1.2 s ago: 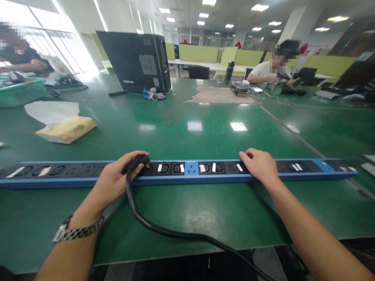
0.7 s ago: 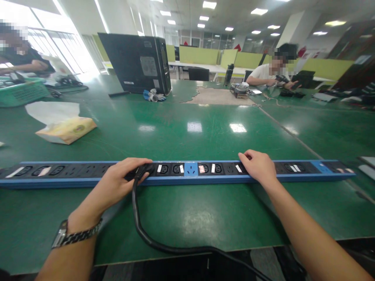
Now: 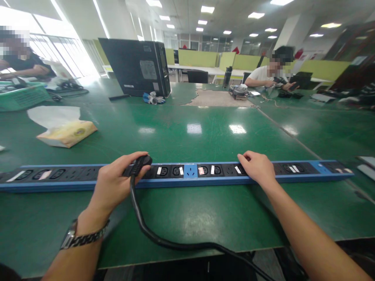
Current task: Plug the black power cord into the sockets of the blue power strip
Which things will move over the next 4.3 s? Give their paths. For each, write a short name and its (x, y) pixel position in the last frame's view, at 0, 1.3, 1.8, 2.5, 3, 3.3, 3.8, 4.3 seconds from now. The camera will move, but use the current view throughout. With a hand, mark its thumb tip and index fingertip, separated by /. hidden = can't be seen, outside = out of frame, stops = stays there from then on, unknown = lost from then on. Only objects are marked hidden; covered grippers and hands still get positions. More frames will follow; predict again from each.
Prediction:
black power cord with plug: (141, 163) (203, 164) (230, 164) (229, 165) (231, 164) (230, 166) (231, 168) (237, 156)
left hand: (184, 169)/(183, 156) (234, 168)/(237, 157) (263, 170)/(263, 160) (263, 169)/(263, 161) (264, 170)/(266, 162) (262, 170)/(260, 161) (259, 183)/(254, 164) (258, 183)/(255, 163)
right hand: (272, 154)/(274, 162) (272, 154)/(274, 161) (272, 152)/(274, 161) (272, 153)/(274, 161) (276, 150)/(276, 156) (259, 158)/(265, 164) (263, 167)/(263, 166) (273, 155)/(270, 152)

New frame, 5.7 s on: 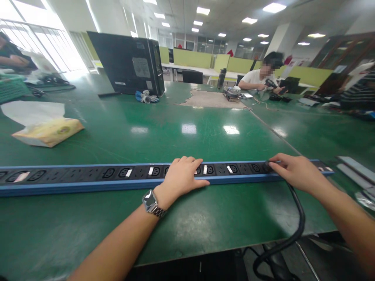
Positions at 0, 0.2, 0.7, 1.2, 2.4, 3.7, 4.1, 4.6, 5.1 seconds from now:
black power cord with plug: (270, 165) (271, 166) (229, 165) (225, 168) (230, 173) (183, 174) (179, 167) (122, 168) (128, 177)
left hand: (241, 183)/(235, 161) (239, 183)/(233, 162) (240, 182)/(234, 162) (240, 182)/(233, 162) (260, 175)/(263, 166) (214, 175)/(222, 165) (207, 168)/(216, 157) (161, 169)/(160, 157) (171, 180)/(173, 167)
right hand: (303, 164)/(303, 164) (307, 162)/(307, 162) (264, 158)/(265, 162) (259, 161)/(261, 164) (265, 156)/(267, 161) stops

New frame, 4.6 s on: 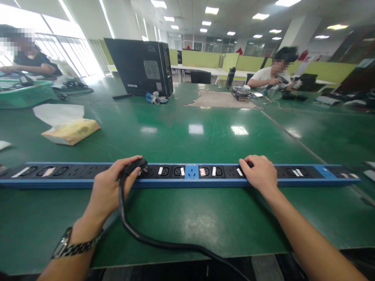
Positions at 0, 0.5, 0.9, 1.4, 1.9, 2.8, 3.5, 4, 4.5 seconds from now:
black power cord with plug: (137, 165) (142, 174) (180, 170) (191, 171) (192, 174) (233, 166) stops
left hand: (172, 168)/(171, 156) (181, 178)/(183, 166) (212, 171)/(215, 161) (220, 172)/(226, 164) (221, 176)/(228, 168) (264, 170)/(269, 164) (266, 170)/(271, 164) (264, 175)/(268, 170) (263, 186)/(260, 166)
right hand: (273, 159)/(275, 165) (273, 160)/(275, 165) (273, 159)/(275, 165) (274, 159)/(276, 165) (274, 159)/(275, 165) (278, 152)/(276, 162) (277, 153)/(276, 163) (265, 159)/(265, 164) (265, 168)/(263, 166)

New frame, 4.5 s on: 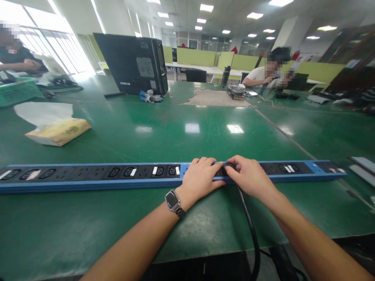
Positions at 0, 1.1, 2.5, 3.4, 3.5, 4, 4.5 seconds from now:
black power cord with plug: (229, 167) (277, 165) (248, 158) (228, 171) (226, 169) (237, 170) (179, 166)
left hand: (258, 184)/(255, 164) (257, 182)/(255, 163) (243, 178)/(234, 162) (244, 178)/(234, 162) (243, 178)/(234, 162) (265, 174)/(270, 164) (217, 165)/(216, 156)
right hand: (260, 166)/(258, 164) (313, 166)/(308, 163) (287, 151)/(286, 153) (260, 167)/(262, 166) (258, 166)/(260, 166) (270, 151)/(269, 159) (267, 153)/(270, 162)

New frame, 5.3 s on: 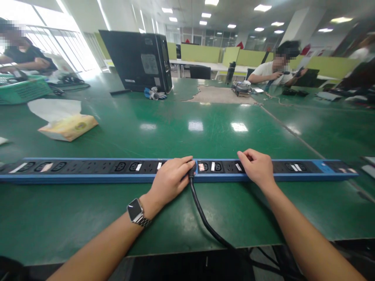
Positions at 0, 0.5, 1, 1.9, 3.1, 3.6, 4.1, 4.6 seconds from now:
black power cord with plug: (192, 170) (145, 154) (144, 166) (185, 162) (233, 163) (234, 163) (232, 165) (231, 163)
left hand: (221, 172)/(228, 165) (180, 162)/(170, 148) (179, 172)/(181, 160) (215, 165)/(219, 158) (263, 165)/(266, 160) (264, 164)/(268, 160) (261, 166)/(268, 163) (259, 164)/(265, 160)

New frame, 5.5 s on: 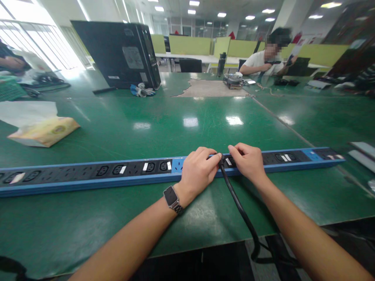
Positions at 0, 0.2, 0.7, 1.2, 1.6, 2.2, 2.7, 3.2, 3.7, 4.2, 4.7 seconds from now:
black power cord with plug: (220, 161) (221, 161) (223, 161) (220, 162) (219, 162) (224, 162) (280, 150) (271, 159) (283, 145) (222, 163) (222, 164)
left hand: (249, 162)/(253, 158) (251, 161)/(254, 158) (250, 161)/(254, 157) (253, 166)/(258, 161) (248, 175)/(244, 155) (249, 174)/(244, 158) (249, 174)/(244, 157) (249, 175)/(244, 157) (250, 175)/(244, 157) (212, 180)/(209, 153) (210, 179)/(206, 154)
right hand: (262, 146)/(266, 157) (262, 147)/(266, 157) (278, 189)/(260, 194) (304, 228)/(305, 227) (254, 159)/(258, 153) (253, 157)/(253, 156) (312, 148)/(314, 147) (304, 153)/(304, 154) (317, 143)/(317, 140) (254, 152)/(255, 155) (251, 156)/(255, 157)

